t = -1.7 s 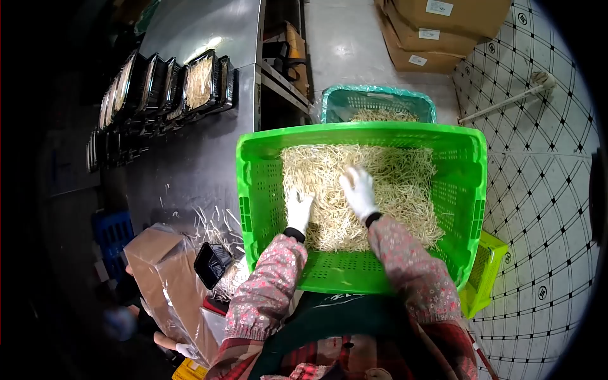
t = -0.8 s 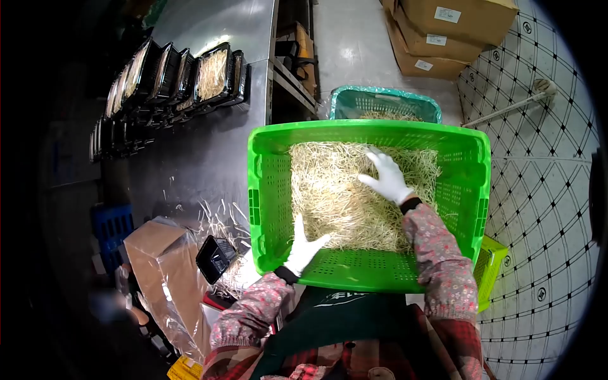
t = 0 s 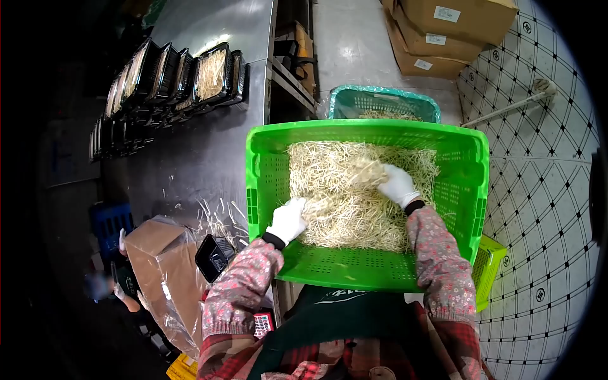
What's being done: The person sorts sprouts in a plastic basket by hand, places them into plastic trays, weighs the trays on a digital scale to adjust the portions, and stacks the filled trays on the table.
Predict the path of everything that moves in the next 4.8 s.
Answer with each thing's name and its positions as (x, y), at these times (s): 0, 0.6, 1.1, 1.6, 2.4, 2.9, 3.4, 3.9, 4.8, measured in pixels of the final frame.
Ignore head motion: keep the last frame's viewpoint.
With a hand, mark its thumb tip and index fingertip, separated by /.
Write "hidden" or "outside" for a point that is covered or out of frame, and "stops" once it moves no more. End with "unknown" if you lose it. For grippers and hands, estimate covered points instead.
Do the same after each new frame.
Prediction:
black plastic tray: (215, 256) (215, 256) (215, 256) (221, 245) (217, 324) (215, 328) stops
bunch of pale sprouts: (366, 175) (345, 191) (335, 205) (351, 195) (217, 338) (212, 329) stops
left hand: (309, 218)/(309, 201) (323, 217)/(313, 203) (252, 244)/(239, 232) (212, 269)/(213, 266) (223, 345)/(218, 344) (217, 338)/(205, 334) (214, 346)/(202, 346) (217, 339)/(200, 337) (218, 336)/(202, 330)
right hand: (377, 183)/(373, 172) (340, 181)/(356, 147) (333, 222)/(333, 186) (343, 213)/(345, 186) (223, 341)/(204, 338) (211, 330)/(195, 325) (184, 340)/(183, 335) (212, 335)/(200, 327) (194, 334)/(188, 321)

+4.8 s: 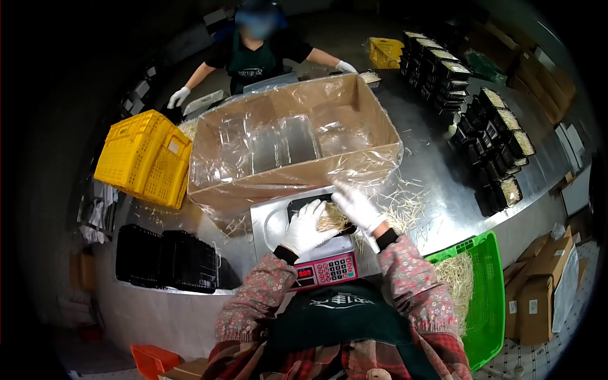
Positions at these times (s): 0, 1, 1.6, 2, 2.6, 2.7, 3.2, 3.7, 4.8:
left hand: (333, 232)/(321, 204) (346, 218)/(346, 187) (444, 328)/(447, 319) (419, 337)/(416, 327) (420, 339)/(406, 332) (419, 338)/(407, 333) (429, 333)/(414, 330) (469, 299)/(465, 281) (450, 298)/(471, 294)
right hand: (334, 198)/(337, 185) (370, 256)/(371, 247) (444, 342)/(448, 341) (432, 341)/(433, 346) (437, 334)/(429, 343) (436, 333)/(425, 343) (443, 332)/(427, 341) (470, 317)/(461, 315) (449, 308)/(467, 310)

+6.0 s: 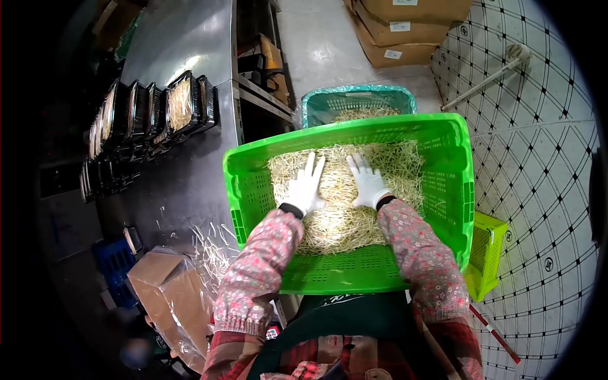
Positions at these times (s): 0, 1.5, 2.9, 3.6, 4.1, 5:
black plastic tray: hidden hidden hidden hidden outside (187, 351)
bunch of pale sprouts: (336, 185) (326, 197) (221, 357) (224, 351) stops
small clump of loose sprouts: hidden hidden hidden (216, 329) (216, 329) (195, 331)
left hand: (323, 204)/(320, 159) (296, 288)/(291, 274) (223, 360)/(212, 358) (224, 372)/(213, 371) outside (210, 350)/(201, 343)
right hand: (354, 206)/(350, 157) (332, 210)/(328, 182) (229, 358)/(213, 354) (198, 336)/(196, 328) (199, 303)/(199, 298) (181, 325)/(166, 325)

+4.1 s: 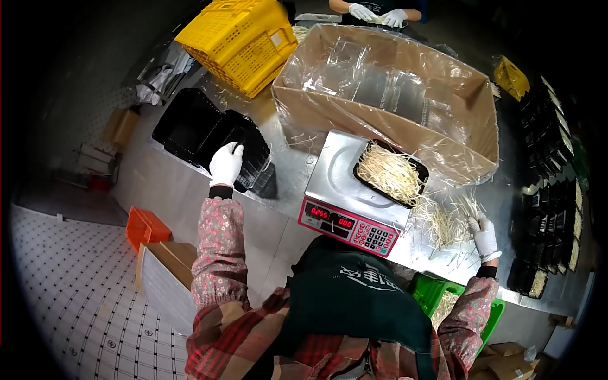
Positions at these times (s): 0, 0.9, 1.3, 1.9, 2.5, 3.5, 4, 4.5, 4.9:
black plastic tray: (239, 150) (471, 203) (460, 210) stops
clear plastic lid: hidden hidden hidden hidden hidden (443, 113) (445, 118) (492, 156) (387, 164)
small clump of loose sprouts: (447, 223) (459, 206) (457, 211) stops
left hand: (240, 145)/(234, 143) (454, 232)/(468, 227) (401, 171)/(413, 157) (396, 174)/(400, 158) (368, 157)/(382, 148) (407, 192)/(403, 158) (401, 182)/(398, 157) (338, 110)/(375, 126) (349, 140)/(346, 124)
right hand: (471, 220)/(471, 219) (492, 219)/(503, 195) (474, 209)/(490, 195) (415, 195)/(421, 189) (472, 212)/(475, 207) (441, 116)/(448, 107) (458, 123)/(458, 124) (502, 149)/(497, 138) (425, 210)/(429, 193)

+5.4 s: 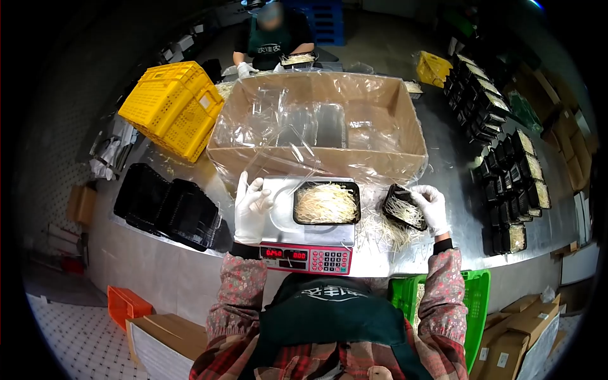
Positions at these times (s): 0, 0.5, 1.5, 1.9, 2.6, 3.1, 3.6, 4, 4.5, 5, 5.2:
black plastic tray: (327, 203) (327, 203) (327, 206) (327, 202) (360, 216) (524, 240) (525, 234) stops
clear plastic lid: (283, 179) (323, 200) (327, 204) (327, 200) (362, 215) (526, 239) (526, 234) stops
bunch of pale sprouts: (327, 203) (327, 203) (327, 206) (327, 201) (361, 216) (526, 240) (526, 234) stops
left hand: (259, 193)/(246, 174) (300, 202)/(299, 189) (299, 217)/(296, 216) (298, 216)/(301, 223) (339, 216)/(340, 228) (389, 212)/(390, 217) (396, 217)/(398, 220) (413, 270)/(422, 257) (419, 323)/(448, 320) (430, 316)/(445, 313) (430, 317)/(439, 313)
right hand: (410, 200)/(409, 196) (357, 193)/(360, 184) (355, 216)/(360, 217) (357, 200)/(369, 205) (382, 216)/(380, 211) (524, 252)/(523, 252) (523, 262)/(518, 261) (456, 356)/(462, 358) (417, 350)/(442, 350) (425, 333)/(442, 326) (427, 335)/(431, 332)

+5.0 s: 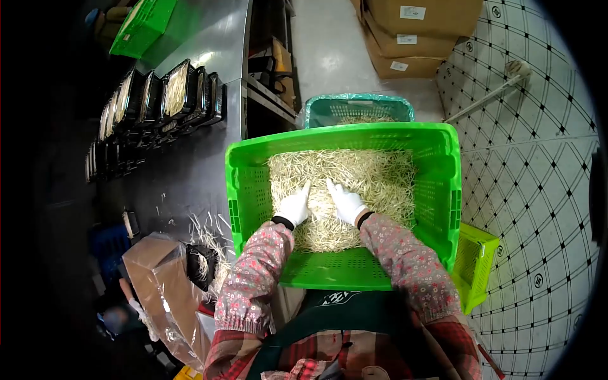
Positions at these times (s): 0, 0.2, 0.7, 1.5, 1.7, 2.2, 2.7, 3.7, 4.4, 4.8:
black plastic tray: (199, 265) (199, 265) (199, 265) (199, 265) (199, 265) (200, 266) (202, 261) (212, 329) stops
bunch of pale sprouts: (321, 202) (323, 204) (331, 188) (313, 206) (312, 210) (332, 178) (265, 219) (207, 341) stops
left hand: (311, 211)/(308, 182) (308, 216)/(305, 197) (303, 226)/(309, 200) (299, 212)/(305, 213) (299, 214)/(306, 213) (201, 292)/(194, 290) (199, 290)/(194, 284) (211, 347)/(200, 345) (196, 356)/(191, 356) (210, 336)/(198, 333)
right hand: (339, 207)/(330, 180) (344, 201)/(342, 189) (340, 192)/(347, 167) (309, 222)/(321, 181) (314, 221)/(317, 183) (333, 195)/(339, 173) (274, 245)/(263, 218) (218, 346)/(205, 340) (197, 329)/(174, 328) (201, 328)/(191, 327)

